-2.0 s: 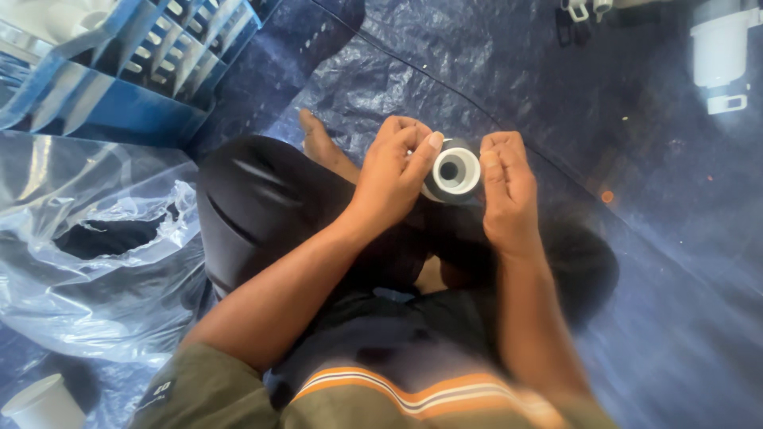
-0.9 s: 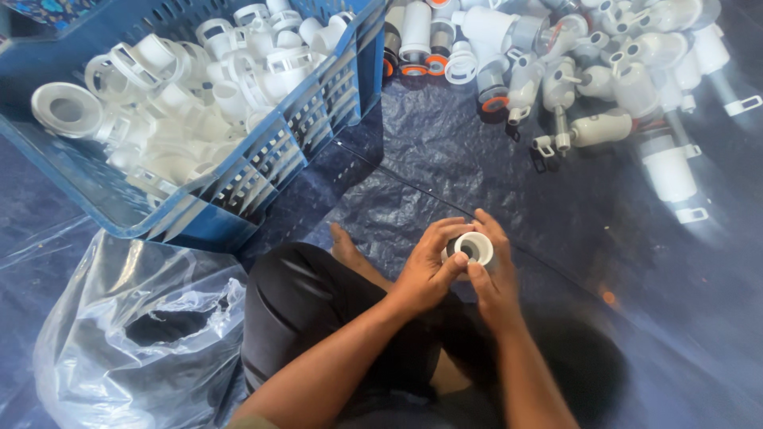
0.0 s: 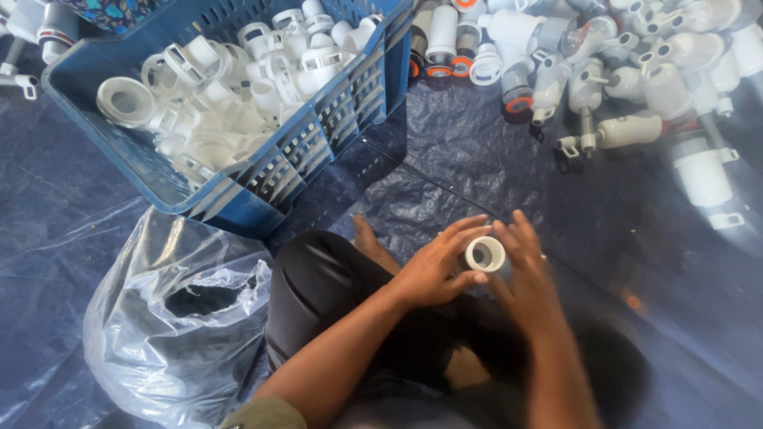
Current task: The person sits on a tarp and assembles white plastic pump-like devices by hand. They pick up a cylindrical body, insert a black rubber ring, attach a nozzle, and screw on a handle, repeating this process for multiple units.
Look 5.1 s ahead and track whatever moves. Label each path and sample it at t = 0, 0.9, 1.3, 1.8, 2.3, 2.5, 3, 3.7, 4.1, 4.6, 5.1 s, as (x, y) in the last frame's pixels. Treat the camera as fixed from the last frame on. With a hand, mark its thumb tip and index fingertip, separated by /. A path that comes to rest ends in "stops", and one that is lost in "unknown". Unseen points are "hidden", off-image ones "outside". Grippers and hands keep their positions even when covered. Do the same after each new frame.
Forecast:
white plastic pump with nozzle: (485, 255) (481, 253) (478, 245) (479, 254) (479, 255) (481, 259) (476, 221) (469, 220) (469, 213) (464, 217) (464, 221)
black rubber ring: hidden (463, 252) (459, 247) (460, 251) (470, 241) (476, 242) (473, 241) (469, 242) stops
left hand: (485, 280)/(488, 227) (487, 281)/(482, 230) (479, 273)/(469, 226) (475, 281)/(471, 237) (458, 251)/(459, 234) (459, 261)/(463, 237) (458, 260)/(470, 225) (454, 263)/(466, 229) (450, 263)/(471, 228) (451, 266)/(475, 231) (444, 262)/(474, 236)
right hand: (479, 272)/(502, 223) (475, 273)/(488, 235) (473, 270)/(494, 234) (471, 281)/(477, 240) (501, 260)/(495, 242) (499, 263)/(495, 244) (485, 263)/(498, 241) (482, 263)/(492, 244) (484, 261)/(494, 238) (475, 266)/(490, 234) (486, 265)/(489, 239)

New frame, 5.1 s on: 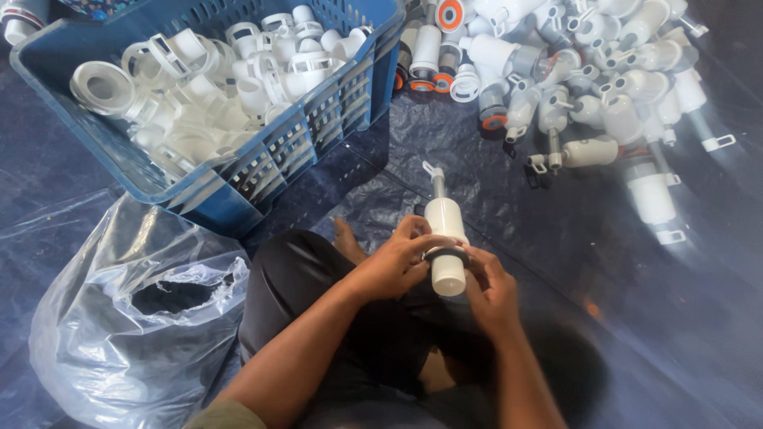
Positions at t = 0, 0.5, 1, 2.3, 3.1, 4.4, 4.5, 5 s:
white plastic pump with nozzle: (445, 229) (445, 247) (439, 209) hidden hidden hidden hidden hidden
black rubber ring: (446, 254) (450, 257) (436, 268) hidden hidden hidden hidden hidden
white pump body with orange seal: (590, 153) (590, 153) (590, 153) (590, 153) (590, 153) (501, 183) (493, 180) (462, 247)
left hand: (425, 268)/(455, 243) (431, 271)/(453, 247) (440, 248)/(434, 223) outside (510, 188)/(518, 165) (446, 218)/(462, 184) (459, 231)/(472, 195) (421, 233)/(440, 213)
right hand: (465, 272)/(467, 247) (469, 272)/(466, 251) (456, 273)/(449, 259) (427, 272)/(429, 260) (455, 286)/(455, 265) (622, 278)/(605, 237) (592, 279)/(593, 237) (508, 260)/(506, 251)

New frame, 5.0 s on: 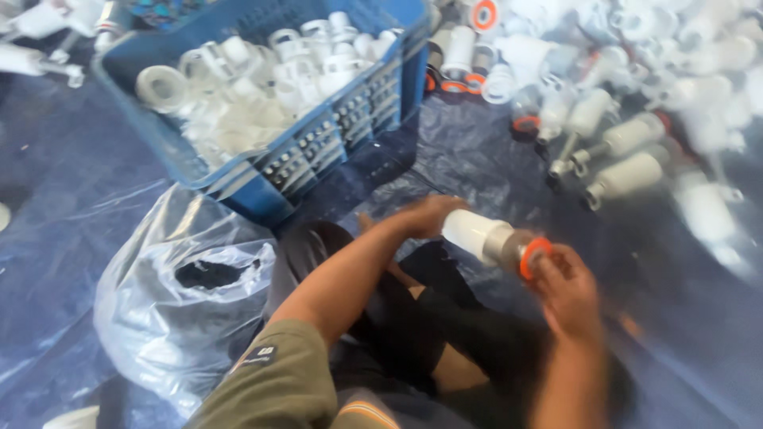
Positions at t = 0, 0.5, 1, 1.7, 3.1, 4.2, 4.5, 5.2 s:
white pump body with orange seal: (489, 241) (466, 239) (480, 223) (488, 222) (479, 209) stops
white slotted plastic nozzle: hidden hidden hidden (223, 32) (488, 250) (477, 265) stops
left hand: (449, 228)/(469, 208) (396, 138)/(390, 129) (262, 140)/(237, 114) (237, 62)/(204, 31) (479, 237)/(478, 222) (478, 255)/(477, 237) (479, 250)/(473, 235) (478, 252)/(477, 243)
right hand: (538, 257)/(538, 248) (489, 267)/(493, 247) (492, 260)/(499, 243) (495, 251)/(509, 239) (503, 244)/(502, 231) (490, 256)/(493, 243) (491, 258)/(495, 244) (488, 256)/(490, 246)

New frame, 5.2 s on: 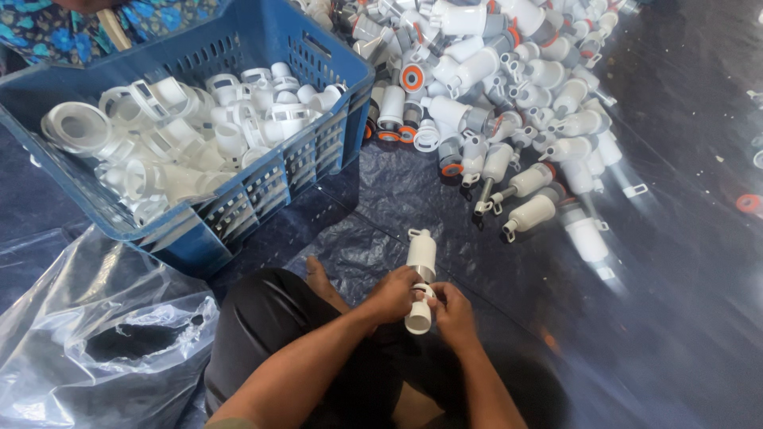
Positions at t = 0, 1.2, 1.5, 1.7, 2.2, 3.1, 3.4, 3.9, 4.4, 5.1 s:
white slotted plastic nozzle: (420, 309) (423, 310) (420, 310) (417, 309) (420, 311) (426, 297) (427, 293) (428, 290) (428, 310) (425, 297)
left hand: (423, 295)/(421, 287) (429, 296)/(418, 282) (424, 295)/(415, 285) (423, 293)/(412, 279) (421, 296)/(421, 284) (423, 284)/(416, 273) (421, 279)/(416, 272) (423, 275)/(421, 269) (434, 299)/(428, 285) (426, 281)/(424, 262)
right hand: (430, 298)/(431, 288) (424, 294)/(432, 285) (423, 293)/(427, 283) (421, 295)/(425, 284) (420, 296)/(427, 284) (437, 290)/(435, 282) (441, 287)/(437, 282) (443, 285)/(436, 278) (432, 296)/(436, 281) (436, 290)/(439, 277)

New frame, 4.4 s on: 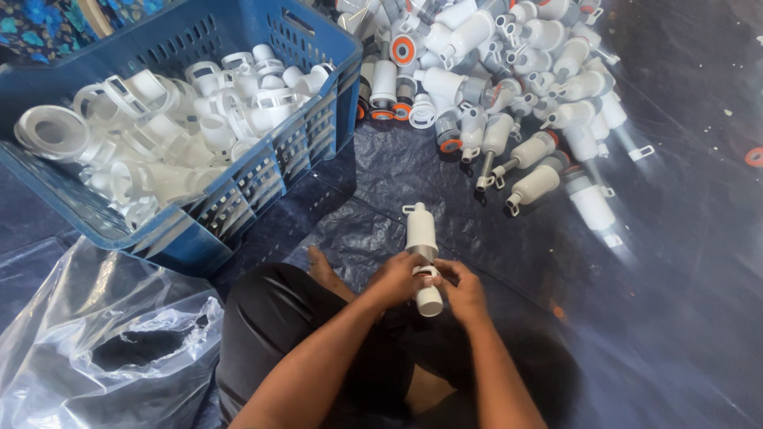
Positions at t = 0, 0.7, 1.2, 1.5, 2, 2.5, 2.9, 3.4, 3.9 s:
white pump body with orange seal: (421, 235) (421, 228) (445, 217) (441, 190) (421, 250) (414, 255) (416, 251) (412, 237) (430, 248)
white slotted plastic nozzle: (428, 292) (424, 279) (438, 277) (441, 272) (455, 283) (445, 287) (446, 285) (439, 281) (440, 298)
left hand: (433, 281)/(426, 267) (424, 263)/(422, 244) (429, 273)/(436, 254) (429, 274)/(445, 252) (422, 237)/(413, 205) (419, 236)/(401, 217) (415, 245)/(398, 214) (440, 264)/(440, 247) (457, 283)/(454, 266)
right hand: (432, 277)/(435, 262) (435, 271)/(438, 257) (447, 269)/(456, 256) (433, 287)/(459, 251) (429, 295)/(456, 255) (423, 285)/(443, 277) (429, 282)/(447, 279) (415, 279)/(437, 277) (410, 305)/(420, 288)

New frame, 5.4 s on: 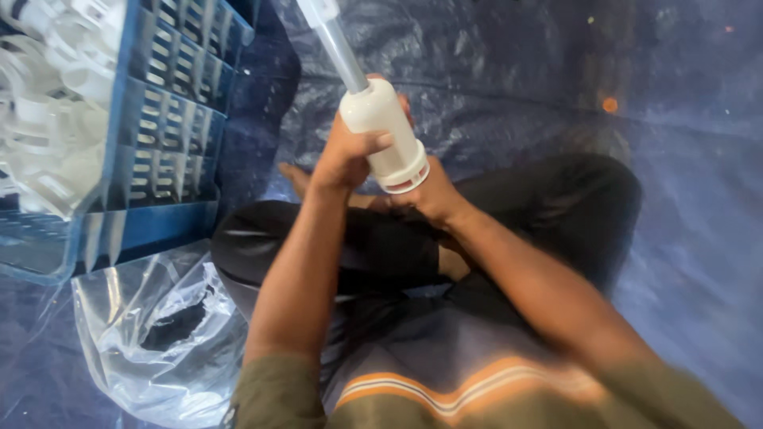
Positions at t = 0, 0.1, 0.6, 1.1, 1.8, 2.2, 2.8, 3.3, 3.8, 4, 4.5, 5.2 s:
white pump body with orange seal: (379, 125) (372, 127) (351, 121) (382, 132) (375, 111) (396, 113) (405, 47) (401, 57) (376, 95) (373, 95) (354, 94) (355, 112)
white slotted plastic nozzle: (407, 181) (408, 175) (412, 137) (399, 192) (407, 161) (411, 183) (426, 117) (433, 111) (402, 134) (391, 134) (364, 145) (358, 124)
black rubber ring: hidden hidden hidden hidden hidden hidden hidden hidden (396, 166) (386, 153) (362, 171) (363, 139)
left hand: (385, 140)/(385, 84) (376, 134)/(374, 81) (350, 114)/(326, 81) (390, 145)/(400, 103) (394, 110)/(347, 96) (391, 166)/(353, 92) (222, 297)/(223, 295) (189, 327)/(181, 327) (385, 171)/(373, 165) (381, 150)/(366, 141) (345, 158)/(349, 150) (335, 90)/(343, 92)
right hand: (385, 193)/(381, 169) (389, 180)/(393, 157) (386, 141)/(415, 102) (392, 214)/(381, 193) (382, 169)/(385, 157) (409, 170)/(395, 165) (420, 113)/(414, 91) (420, 110)/(434, 73) (417, 112)/(410, 94) (422, 118)/(403, 99) (401, 141)/(394, 130) (357, 105)/(374, 91)

